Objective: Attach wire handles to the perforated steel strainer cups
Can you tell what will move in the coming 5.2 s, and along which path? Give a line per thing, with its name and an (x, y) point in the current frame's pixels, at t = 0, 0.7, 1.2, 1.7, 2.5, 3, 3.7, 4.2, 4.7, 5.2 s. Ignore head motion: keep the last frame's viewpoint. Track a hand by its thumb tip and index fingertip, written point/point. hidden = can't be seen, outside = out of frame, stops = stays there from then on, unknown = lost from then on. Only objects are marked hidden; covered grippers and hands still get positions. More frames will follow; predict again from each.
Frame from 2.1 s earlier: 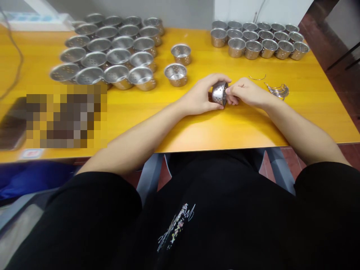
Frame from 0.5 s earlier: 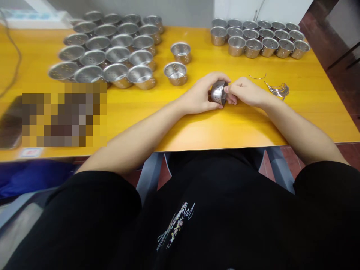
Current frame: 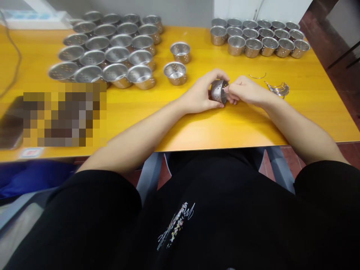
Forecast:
left hand: (224, 112)/(226, 83) (225, 112)/(227, 81) (224, 113)/(228, 76) (223, 113)/(227, 74) (224, 113)/(227, 74) (225, 114)/(228, 75) (224, 115)/(229, 76) (224, 115)/(229, 78) (226, 116)/(230, 83) (226, 116)/(229, 84)
right hand: (217, 89)/(233, 98) (214, 88)/(233, 98) (217, 84)/(228, 84) (219, 97)/(222, 102) (221, 94)/(230, 93) (218, 95)/(223, 96) (217, 96)/(225, 98) (217, 107)/(226, 105) (219, 87)/(234, 97) (215, 83)/(234, 88)

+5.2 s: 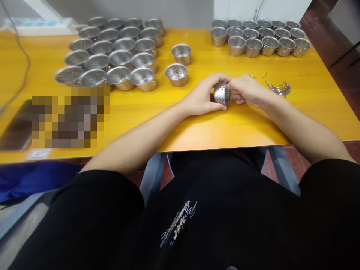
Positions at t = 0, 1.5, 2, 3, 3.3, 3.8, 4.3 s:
curved wire handle: (229, 90) (228, 79) stops
left hand: (227, 116)/(230, 84) (225, 112)/(225, 81) (225, 112)/(225, 78) (223, 114)/(223, 79) stops
right hand: (216, 83)/(235, 88) (229, 68)/(228, 76) (224, 70)/(230, 75) (225, 72)/(227, 81) (222, 72)/(228, 80) (227, 67)/(229, 77) (228, 69)/(227, 79)

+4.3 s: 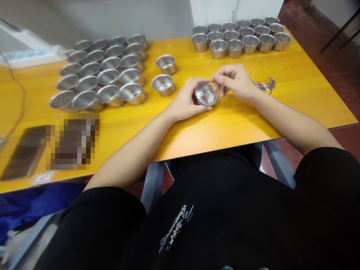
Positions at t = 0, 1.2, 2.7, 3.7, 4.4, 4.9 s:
left hand: (211, 115)/(208, 82) (212, 113)/(207, 83) (213, 115)/(210, 84) (210, 106)/(205, 78) stops
right hand: (209, 73)/(213, 82) (206, 72)/(213, 80) (207, 75)/(215, 82) (207, 80)/(219, 89) (207, 84)/(218, 93) (211, 85)/(218, 94)

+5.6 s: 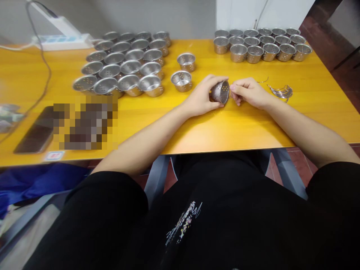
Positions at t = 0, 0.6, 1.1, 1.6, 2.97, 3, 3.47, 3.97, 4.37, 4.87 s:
perforated steel strainer cup: (220, 92) (221, 92) (221, 92) (218, 88) (224, 58) (223, 57) (222, 53) stops
left hand: (226, 109)/(228, 80) (229, 107)/(228, 82) (228, 109)/(229, 81) (224, 103)/(220, 86) (219, 107)/(220, 79) (218, 107)/(221, 80) (218, 101)/(221, 82) (220, 92)/(220, 86) (222, 104)/(229, 102) (202, 77)/(192, 61)
right hand: (228, 87)/(236, 97) (216, 90)/(233, 99) (218, 95)/(230, 101) (219, 103)/(209, 92) (217, 83)/(215, 72) (216, 81)/(215, 70) (213, 77)/(208, 64) (209, 73)/(205, 61) (222, 100)/(217, 100) (227, 92)/(221, 93)

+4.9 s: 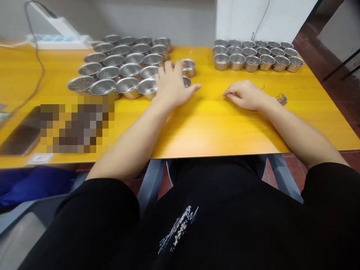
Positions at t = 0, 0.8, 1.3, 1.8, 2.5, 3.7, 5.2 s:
perforated steel strainer cup: (183, 84) (215, 97) (215, 97) (215, 97) (214, 100) (216, 93) (218, 98)
curved wire handle: (262, 88) (252, 88) (250, 91) (248, 93) (232, 102) (229, 91) (226, 97)
left hand: (202, 83)/(192, 68) (221, 113)/(216, 78) (222, 114)/(218, 79) (220, 115)/(217, 80) (227, 102)/(230, 97) (219, 109)/(217, 83) (222, 118)/(227, 85)
right hand: (225, 98)/(220, 99) (256, 92)/(250, 86) (251, 91)/(251, 84) (254, 97)/(250, 90) (229, 108)/(239, 91) (225, 78)/(235, 83) (224, 88)/(233, 97)

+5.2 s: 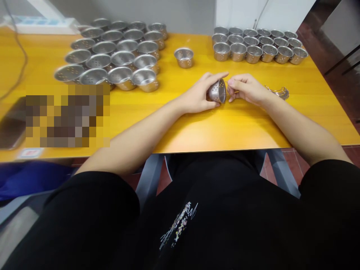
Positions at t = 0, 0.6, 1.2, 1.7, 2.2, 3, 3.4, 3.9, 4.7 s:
right hand: (224, 80)/(233, 90) (216, 86)/(232, 97) (217, 89)/(232, 100) (218, 77)/(229, 96) (216, 87)/(231, 99) (217, 88)/(236, 100) (216, 88)/(235, 100) (215, 81)/(233, 98) (218, 89)/(233, 105)

